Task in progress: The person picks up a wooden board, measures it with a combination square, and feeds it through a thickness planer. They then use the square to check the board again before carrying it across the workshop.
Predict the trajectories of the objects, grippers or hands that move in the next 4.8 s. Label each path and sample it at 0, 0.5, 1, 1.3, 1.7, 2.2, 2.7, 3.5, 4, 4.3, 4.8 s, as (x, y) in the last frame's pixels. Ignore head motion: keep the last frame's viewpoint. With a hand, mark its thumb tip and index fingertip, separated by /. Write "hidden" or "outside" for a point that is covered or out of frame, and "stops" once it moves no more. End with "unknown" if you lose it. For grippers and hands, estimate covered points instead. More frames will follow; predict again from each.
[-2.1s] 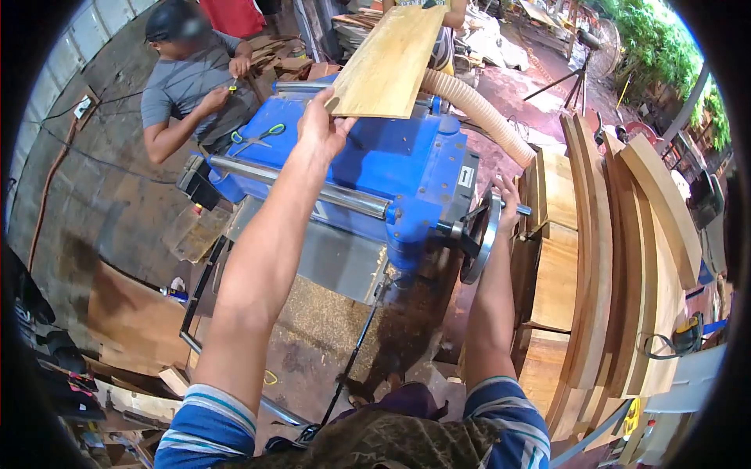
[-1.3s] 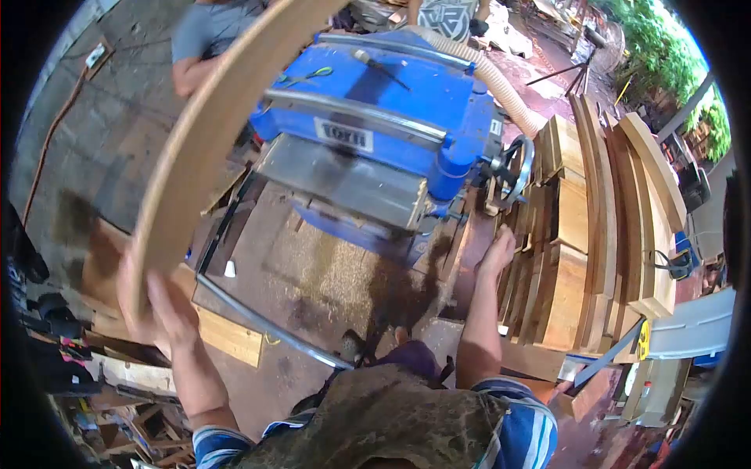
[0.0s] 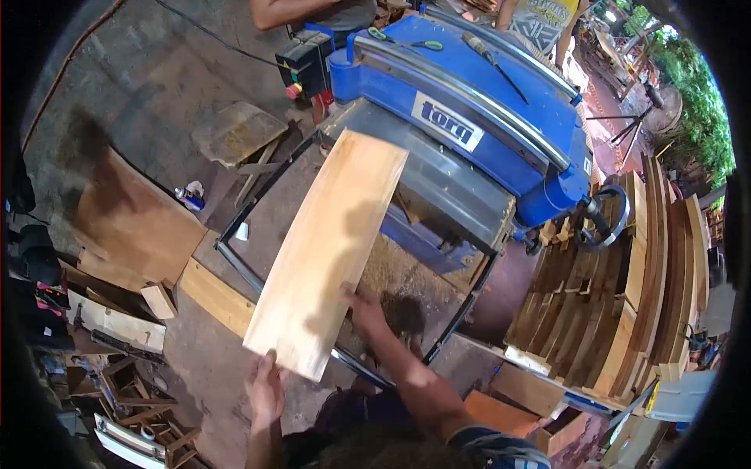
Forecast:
light wooden board: (329, 249) (374, 333) (400, 332) (399, 297) (401, 302) (437, 407) stops
left hand: (269, 356)/(268, 349) (312, 314)/(302, 317) (341, 271)/(333, 274) (346, 264)/(341, 266) (351, 267)/(335, 263) (327, 327)/(324, 328) stops
right hand: (342, 292)/(340, 282) (390, 273)/(386, 268) (412, 351)/(414, 341) (409, 353)/(410, 343) stops

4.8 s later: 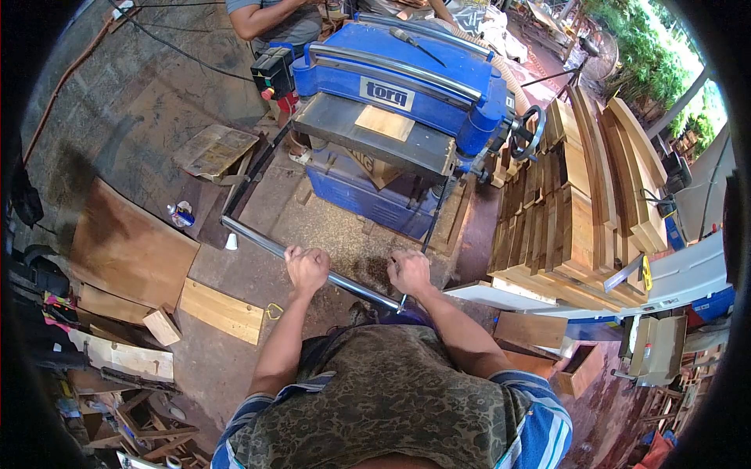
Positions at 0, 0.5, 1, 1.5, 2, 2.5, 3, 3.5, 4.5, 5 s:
yellow combination square: (640, 270) (640, 270) (640, 270) (640, 270) (640, 270) (640, 270) (640, 270) (640, 270) (665, 297) (617, 229)
left hand: (322, 254)/(321, 259) (322, 254)/(321, 258) (322, 256)/(321, 263) (322, 255)/(321, 261) (322, 254)/(320, 260) (323, 253)/(320, 259) (323, 253)/(320, 260) (324, 245)/(322, 243) (488, 77)/(466, 59) (472, 50)/(441, 40)
right hand: (392, 265)/(395, 259) (393, 265)/(395, 260) (393, 265)/(395, 260) (392, 267)/(393, 259) (391, 266)/(394, 260) (392, 266)/(394, 261) (391, 266)/(393, 261) (491, 239)/(489, 238) (631, 277)/(645, 290) (582, 231)/(591, 224)

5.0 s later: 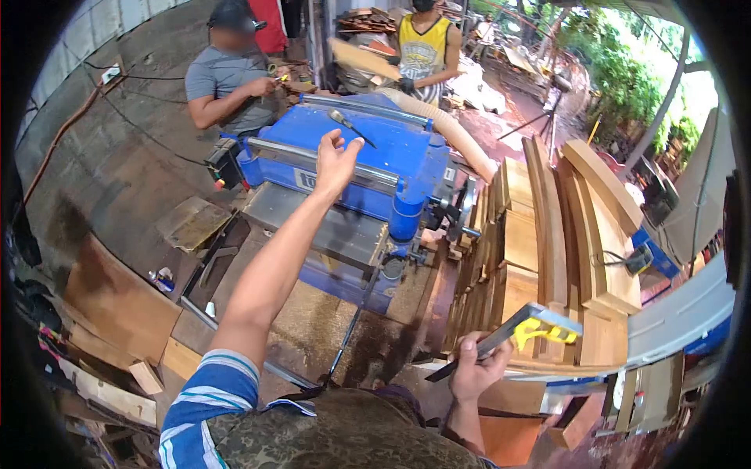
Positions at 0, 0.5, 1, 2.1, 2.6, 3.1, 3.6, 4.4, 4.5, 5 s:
light wooden board: (364, 60) (364, 60) (392, 83) (228, 252) (233, 261) (216, 264) (191, 265) (226, 255) stops
yellow combination square: (536, 328) (487, 303) (473, 292) (322, 269) (323, 276) (338, 267) (368, 247) (404, 239) (402, 235) (355, 247)
left hand: (360, 140)/(336, 133) (359, 79)/(344, 94) (380, 93)/(375, 92) (256, 324)/(252, 303) (254, 327)/(249, 306) (244, 316)/(248, 299) (244, 309)/(255, 285) (267, 341)/(271, 308) (265, 337)/(270, 309) (253, 307)/(259, 283)
right hand: (475, 341)/(496, 328) (448, 319)/(447, 315) (446, 307)/(438, 310) (310, 312)/(325, 311) (309, 315)/(327, 319) (319, 305)/(332, 316) (346, 286)/(345, 301) (375, 293)/(366, 304) (373, 294)/(364, 306) (334, 286)/(346, 311)

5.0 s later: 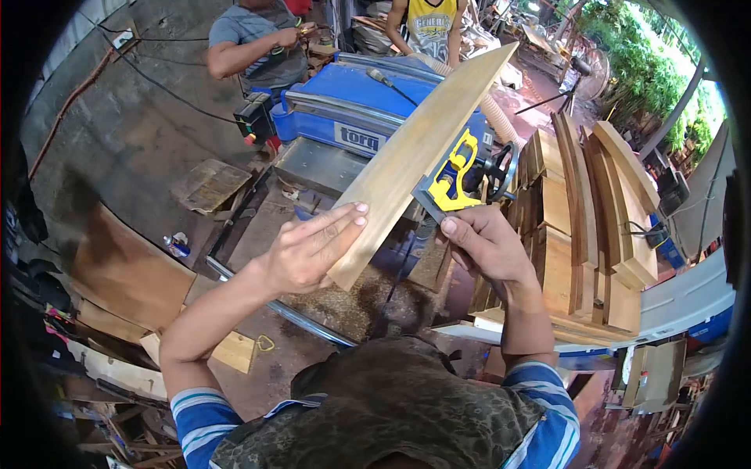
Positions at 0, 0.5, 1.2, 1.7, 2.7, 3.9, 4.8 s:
light wooden board: (417, 152) (408, 151) (409, 152) (347, 169) (221, 269) (190, 260) (179, 273)
yellow combination square: (447, 188) (433, 190) (429, 190) (572, 274) (558, 259) stops
left hand: (339, 249)/(359, 218) (341, 260)/(350, 226) (339, 260)/(346, 228) (255, 269)/(248, 251) (189, 343)/(189, 336) (156, 340)/(153, 333) (149, 350)/(154, 343)
right hand: (444, 220)/(444, 249) (433, 227)/(439, 251) (430, 231)/(433, 252) (561, 296)/(573, 309) (521, 143)/(517, 155) (448, 288)/(455, 280) (466, 249)/(478, 240)

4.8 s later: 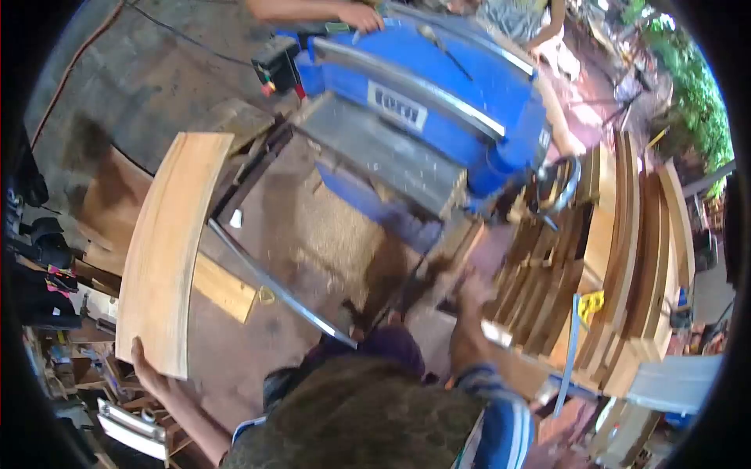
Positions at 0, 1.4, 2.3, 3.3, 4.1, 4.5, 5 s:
light wooden board: (168, 252) (196, 203) (228, 204) (228, 207) (629, 405) (648, 380) (647, 367)
left hand: (134, 339)/(142, 325) (184, 262)/(183, 257) (252, 280)/(249, 267) (253, 289)/(260, 280) (500, 468)/(534, 418) (498, 431)/(519, 397) (515, 371)/(522, 358)
right hand: (491, 254)/(506, 247) (460, 298)/(464, 280) (265, 196)/(276, 180) (295, 261)/(298, 222) (579, 441)/(587, 413) (645, 413)/(644, 387) (648, 392)/(641, 378)

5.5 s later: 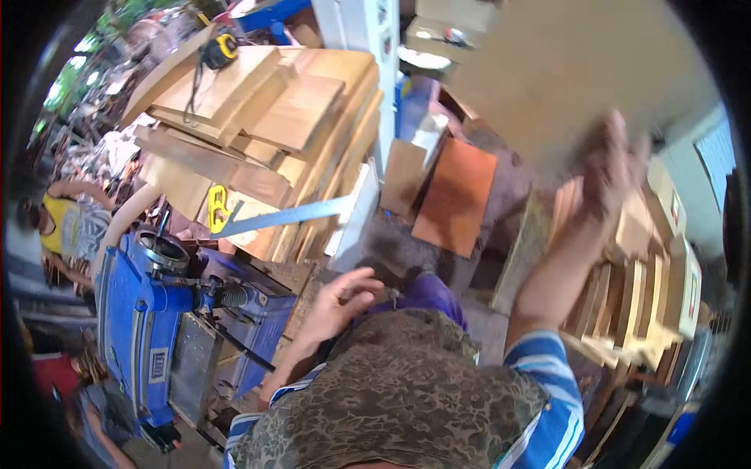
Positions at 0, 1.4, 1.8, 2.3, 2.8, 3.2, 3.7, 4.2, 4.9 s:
light wooden board: (575, 76) (611, 54) (598, 57) (534, 4) outside outside outside outside outside
left hand: (370, 297)/(371, 271) (544, 74)/(537, 74) (555, 61)/(549, 62) (542, 17)/(537, 19) outside outside outside outside outside
right hand: (612, 121)/(614, 109) (611, 63)/(614, 69) (601, 69)/(601, 72) (552, 19)/(550, 21) (565, 65)/(565, 67) (530, 38)/(530, 39) outside outside outside

